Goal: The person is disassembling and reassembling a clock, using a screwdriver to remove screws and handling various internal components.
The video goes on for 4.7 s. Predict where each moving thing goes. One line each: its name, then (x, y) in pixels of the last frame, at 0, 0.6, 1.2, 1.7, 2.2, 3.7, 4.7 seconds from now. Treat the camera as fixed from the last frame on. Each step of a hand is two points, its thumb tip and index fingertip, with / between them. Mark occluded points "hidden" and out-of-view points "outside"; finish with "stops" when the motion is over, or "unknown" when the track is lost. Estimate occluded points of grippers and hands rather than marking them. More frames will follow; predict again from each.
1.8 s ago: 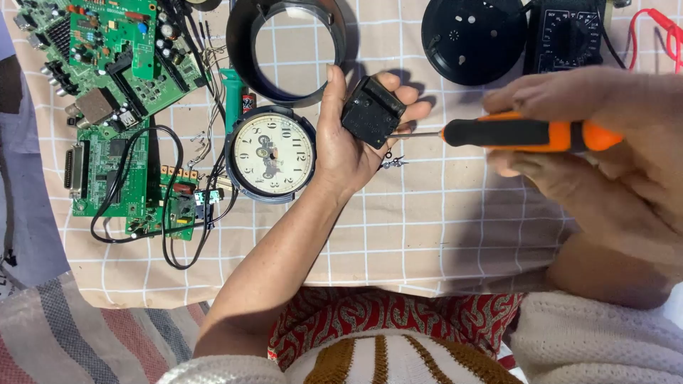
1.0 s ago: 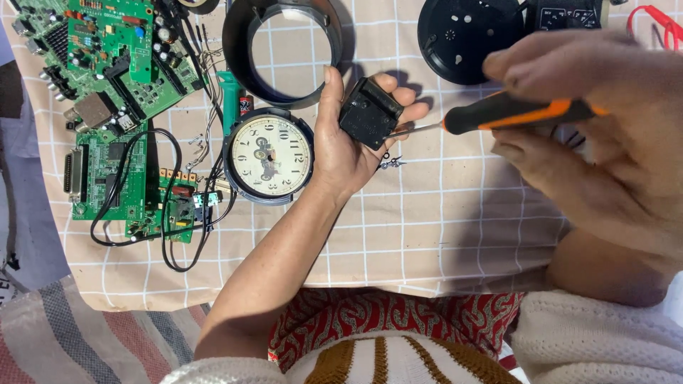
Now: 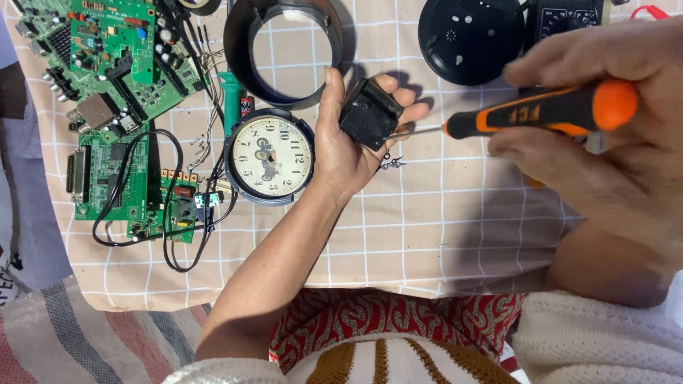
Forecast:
right hand: (498, 145)/(568, 66) (491, 143)/(524, 73) (505, 129)/(528, 64) (492, 161)/(532, 75) (501, 147)/(533, 69) (495, 126)/(516, 56) (504, 146)/(526, 69)

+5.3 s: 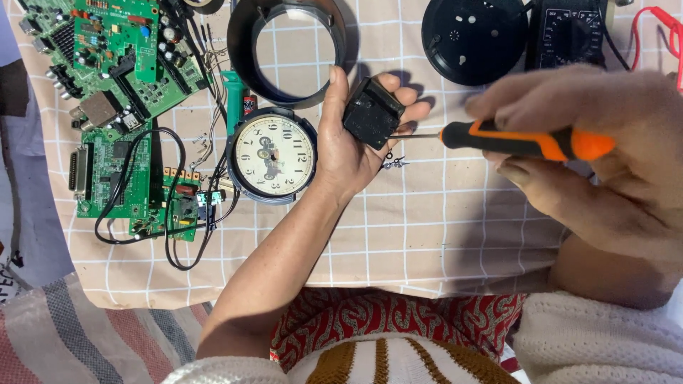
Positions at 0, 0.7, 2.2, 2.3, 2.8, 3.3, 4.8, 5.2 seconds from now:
orange and black screwdriver: (497, 138) (504, 145) (511, 144) (509, 150) (556, 107) (618, 67) (511, 147) (502, 141)
left hand: (335, 72)/(396, 84) (337, 72)/(397, 84) (344, 72)/(399, 86) (343, 71)/(398, 85) (337, 76)/(400, 85) (342, 71)/(402, 73) (345, 69)/(391, 69) (349, 69)/(393, 68)
right hand: (513, 160)/(505, 137) (479, 195)/(502, 135) (502, 179)/(519, 124) (513, 180)/(523, 135) (592, 102)/(650, 40) outside (538, 171)/(592, 146) (518, 167)/(582, 138)

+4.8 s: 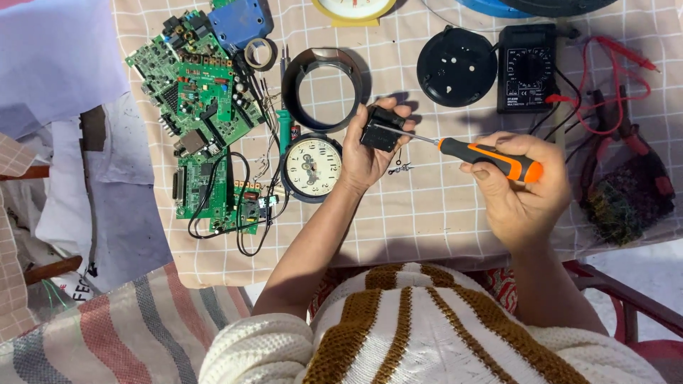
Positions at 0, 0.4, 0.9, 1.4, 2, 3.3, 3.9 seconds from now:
orange and black screwdriver: (461, 150) (456, 147) (459, 149) (464, 149) (458, 156) (453, 161) (458, 165)
left hand: (362, 106)/(393, 104) (364, 106)/(394, 103) (369, 107)/(399, 104) (377, 111)/(404, 111) (377, 110)/(403, 110) (379, 110)/(406, 110) (382, 111)/(408, 113)
right hand: (477, 163)/(505, 147) (466, 161)/(498, 143) (468, 163)/(498, 144) (480, 166)/(516, 144) (475, 177)/(493, 153) (475, 193)/(479, 157) (460, 198)/(482, 171)

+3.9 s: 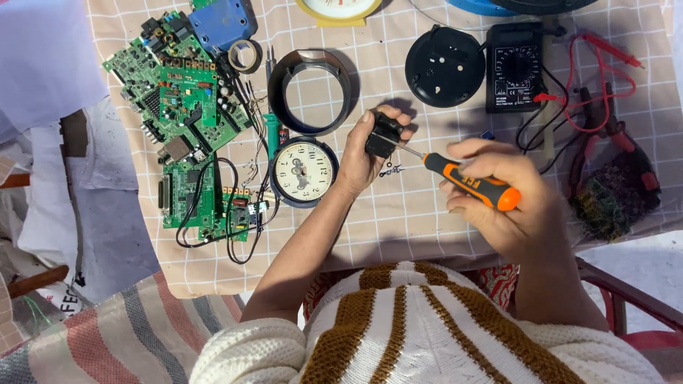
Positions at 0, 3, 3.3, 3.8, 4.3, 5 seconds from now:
orange and black screwdriver: (446, 169) (385, 144) (556, 211) (545, 174) (517, 161) (511, 159)
black square clock movement: (383, 134) (441, 123) (469, 139) (420, 120) stops
left hand: (369, 113)/(397, 114) (550, 145)/(559, 160) (461, 113)/(479, 122) (396, 87)/(438, 99) (388, 92)/(427, 96) (390, 94)/(427, 97)
right hand: (449, 201)/(470, 175) (386, 154)/(390, 121) (530, 209)/(544, 188) (547, 187)/(572, 176) (522, 170)/(541, 157) (512, 168)/(532, 155)

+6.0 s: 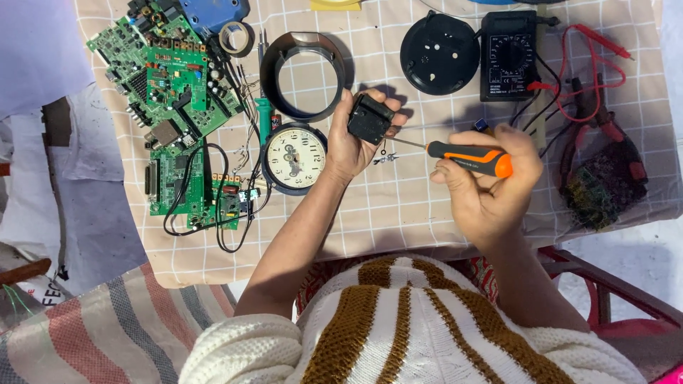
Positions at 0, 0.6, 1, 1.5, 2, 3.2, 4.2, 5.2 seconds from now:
orange and black screwdriver: (446, 151) (437, 158) (435, 150) (432, 150) (438, 149) (426, 159) (496, 114) (437, 122)
right hand: (446, 162)/(501, 129) (439, 168)/(473, 150) (456, 176)/(464, 143) (449, 175)/(457, 145) (446, 165)/(470, 138) (429, 182)/(442, 157) (505, 148)/(532, 134) (426, 151)/(446, 126)

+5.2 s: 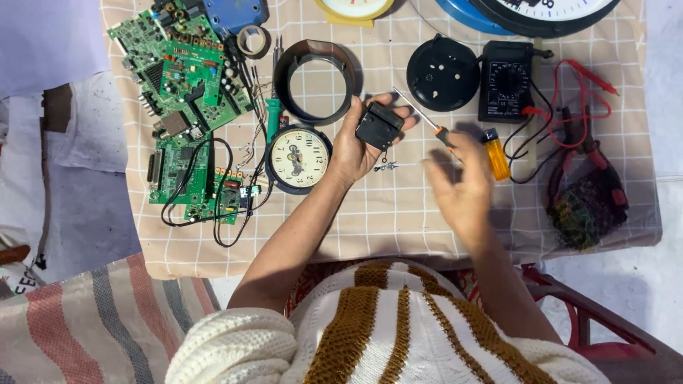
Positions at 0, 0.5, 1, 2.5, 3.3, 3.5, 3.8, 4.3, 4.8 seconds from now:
black square clock movement: (379, 126) (393, 148) (406, 151) (431, 151) (415, 164) (413, 181) (388, 184) (391, 199) (396, 198)
round clock dial with black backing: (299, 158) (299, 158) (299, 158) (306, 161) (352, 176) (366, 183) (369, 190) (374, 195) (380, 198)
left hand: (356, 97)/(392, 95) (369, 122)/(398, 117) (265, 151)/(256, 140) (278, 158)/(268, 150) (371, 178)/(383, 166) (376, 180)/(386, 167) (374, 180)/(383, 167) (341, 190)/(347, 179) (345, 196)/(348, 184)
right hand: (426, 160)/(447, 137) (391, 171)/(415, 137) (408, 175)/(434, 136) (460, 152)/(434, 159) (446, 178)/(414, 168) (423, 208)/(428, 165) (386, 213)/(405, 173) (399, 209)/(402, 181) (398, 221)/(397, 182)

